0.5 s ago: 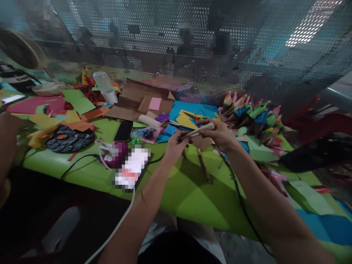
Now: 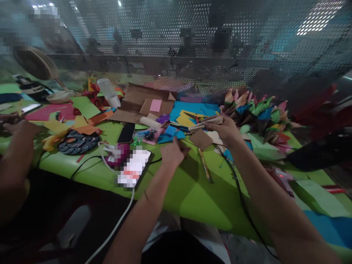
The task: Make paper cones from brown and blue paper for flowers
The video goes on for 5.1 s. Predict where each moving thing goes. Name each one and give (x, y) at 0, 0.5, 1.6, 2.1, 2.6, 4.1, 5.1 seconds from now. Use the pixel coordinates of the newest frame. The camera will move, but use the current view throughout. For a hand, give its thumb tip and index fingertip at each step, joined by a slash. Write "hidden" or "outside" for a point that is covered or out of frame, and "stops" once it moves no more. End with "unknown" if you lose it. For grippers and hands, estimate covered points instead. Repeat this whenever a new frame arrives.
brown paper piece for a cone: (185, 150) (180, 138) (184, 142) (185, 144) (185, 142) (181, 141) (180, 141)
cream cone-shaped mold: (206, 123) (210, 121) (205, 133) (191, 143) (189, 138) hidden hidden
left hand: (187, 148)/(175, 139) (184, 144)/(181, 129) (198, 147)/(185, 144) (195, 149)/(186, 145) (196, 146)/(187, 143) (195, 147)/(183, 144) (194, 146)/(182, 144)
right hand: (202, 124)/(203, 123) (206, 122)/(206, 121) (198, 135)/(196, 135) (188, 143)/(182, 145) (191, 139)/(187, 140) (180, 151)/(181, 149) (182, 152)/(176, 147)

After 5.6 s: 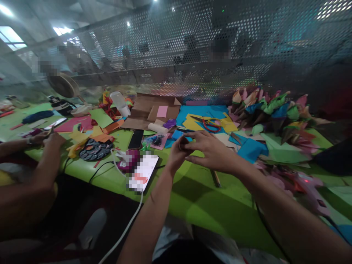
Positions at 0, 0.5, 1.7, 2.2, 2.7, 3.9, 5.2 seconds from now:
brown paper piece for a cone: (185, 144) (186, 145) (188, 145) (194, 139) (195, 141) (195, 142) (195, 135)
left hand: (199, 148)/(187, 146) (200, 148)/(188, 146) (202, 153)/(191, 145) (199, 144)/(195, 145) (201, 147)/(197, 146) (193, 145)/(196, 148) (195, 140)/(195, 143)
right hand: (187, 155)/(181, 150) (189, 155)/(185, 150) (189, 152)/(185, 148) (195, 140)/(194, 142) (197, 143)/(198, 143) (198, 146)/(200, 148) (190, 143)/(195, 140)

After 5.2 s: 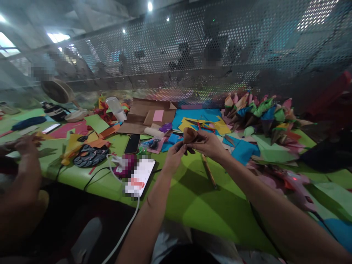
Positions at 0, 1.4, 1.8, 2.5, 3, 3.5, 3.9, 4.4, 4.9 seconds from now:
brown paper piece for a cone: (190, 139) (187, 139) (187, 138) (189, 140) (191, 140) (190, 140) (189, 139) (195, 146) (195, 145)
left hand: (189, 144)/(190, 147) (188, 144)/(189, 147) (186, 141)/(188, 146) (188, 144)/(189, 148) (189, 145)/(191, 150) (185, 143)/(190, 150) (187, 142)/(188, 145) (191, 145)/(196, 141) (190, 145)/(195, 142)
right hand: (185, 146)/(190, 143) (186, 143)/(187, 143) (187, 147)/(186, 141) (188, 146)/(191, 143) (186, 146)/(189, 141) (186, 147)/(189, 143) (197, 136)/(196, 134) (197, 144)/(195, 146) (195, 144)/(192, 144)

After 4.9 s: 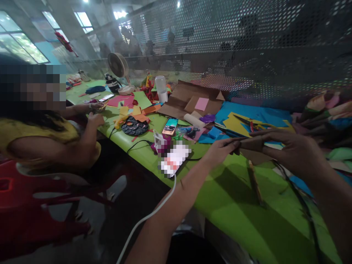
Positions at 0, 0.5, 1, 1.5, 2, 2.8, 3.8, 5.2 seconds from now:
brown paper piece for a cone: (249, 144) (250, 143) (222, 127) (239, 136) (244, 139) (250, 144) (248, 135) (235, 132)
cream cone-shaped mold: hidden hidden (259, 138) (240, 161) stops
left hand: (240, 143)/(247, 141) (241, 140)/(244, 144) (220, 129)/(219, 129) (238, 139)/(235, 137) (247, 145)/(247, 140) (256, 153)/(249, 147) (241, 138)/(239, 131) (241, 130)/(235, 128)
right hand: (253, 143)/(246, 142) (253, 143)/(252, 144) (268, 136)/(271, 136) (247, 135)/(247, 137) (252, 136)/(253, 141) (255, 147)/(255, 151) (255, 132)/(256, 140) outside

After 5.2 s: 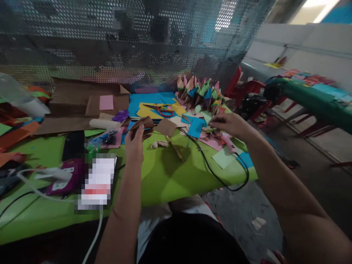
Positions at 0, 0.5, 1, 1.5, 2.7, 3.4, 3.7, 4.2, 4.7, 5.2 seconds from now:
brown paper piece for a cone: (143, 125) (145, 125) (149, 129) (153, 130) stops
pink hot glue gun: (223, 137) (226, 139) (233, 131) (211, 119) (164, 133) (168, 131) (165, 132) (171, 130) (177, 128) (176, 128)
left hand: (145, 123)/(143, 122) (146, 123)/(146, 122) (150, 127)/(151, 125) (153, 128)/(153, 129) (160, 133)/(161, 126) (162, 133)/(162, 126) stops
right hand: (206, 125)/(209, 127) (226, 146)/(229, 141) (233, 138)/(234, 137) (210, 128)/(206, 132) (173, 141)/(178, 147) (175, 140)/(178, 145) (173, 141)/(178, 148) (177, 139)/(179, 146) (181, 135)/(182, 143) (179, 137)/(181, 144)

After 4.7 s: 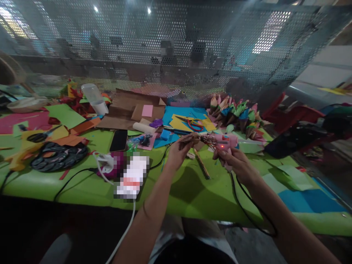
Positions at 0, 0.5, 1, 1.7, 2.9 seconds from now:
pink hot glue gun: (223, 142) (221, 142) (221, 142) (217, 146) (226, 143)
right hand: (217, 150)/(214, 158) (214, 151)/(213, 159) (213, 152)/(212, 160) (210, 155)/(208, 163) (221, 151)/(218, 159)

